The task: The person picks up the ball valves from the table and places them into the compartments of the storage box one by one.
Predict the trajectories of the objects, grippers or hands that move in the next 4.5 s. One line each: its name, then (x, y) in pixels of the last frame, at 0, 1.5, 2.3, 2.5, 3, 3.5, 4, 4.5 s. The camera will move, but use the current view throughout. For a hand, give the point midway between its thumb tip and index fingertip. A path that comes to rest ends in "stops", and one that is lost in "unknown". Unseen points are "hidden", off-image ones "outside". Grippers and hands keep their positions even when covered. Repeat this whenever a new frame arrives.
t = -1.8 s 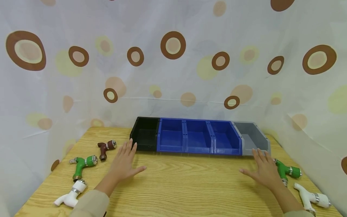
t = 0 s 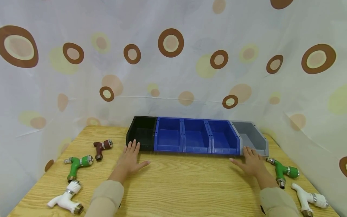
black, blue and gray five-compartment storage box: (196, 136) (194, 138) (193, 138) (193, 139) (192, 139) (192, 140) stops

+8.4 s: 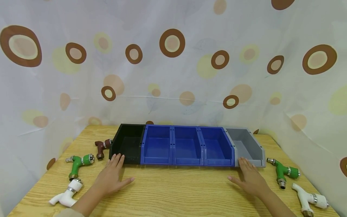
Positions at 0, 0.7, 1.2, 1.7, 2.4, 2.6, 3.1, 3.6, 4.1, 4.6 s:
right hand: (235, 166) (236, 167) (241, 161) (245, 156) (250, 155) stops

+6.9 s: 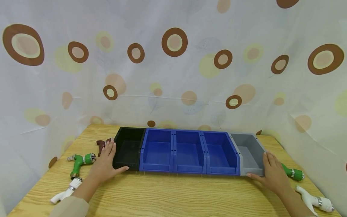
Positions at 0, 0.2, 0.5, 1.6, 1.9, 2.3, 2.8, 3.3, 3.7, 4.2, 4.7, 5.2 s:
black, blue and gray five-compartment storage box: (189, 152) (189, 152) (189, 152) (189, 155) (189, 155) (189, 156) (189, 156) (189, 158) (189, 158) stops
left hand: (127, 153) (127, 153) (127, 154) (126, 156) (126, 157) (126, 158) (125, 158) (125, 160) (124, 160) stops
right hand: (256, 162) (256, 162) (257, 162) (258, 164) (258, 164) (258, 164) (259, 164) (260, 166) (260, 167) (260, 168) stops

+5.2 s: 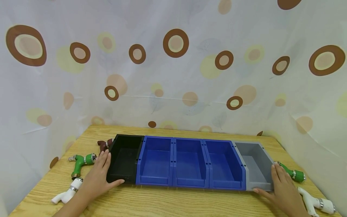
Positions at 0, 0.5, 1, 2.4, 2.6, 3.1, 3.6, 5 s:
left hand: (123, 164) (123, 165) (122, 165) (98, 158) (93, 160) (84, 168) stops

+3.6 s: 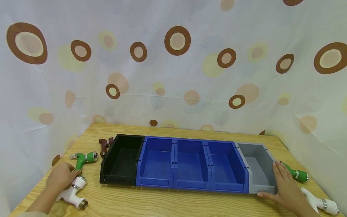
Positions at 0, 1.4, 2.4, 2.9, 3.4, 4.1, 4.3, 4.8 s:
green ball valve: (82, 159) (82, 157) (86, 148) (93, 145) (100, 143) (112, 142) (115, 143) (121, 145)
left hand: (86, 169) (86, 169) (89, 157) (95, 154) (101, 152) (114, 152) (117, 152) (122, 155)

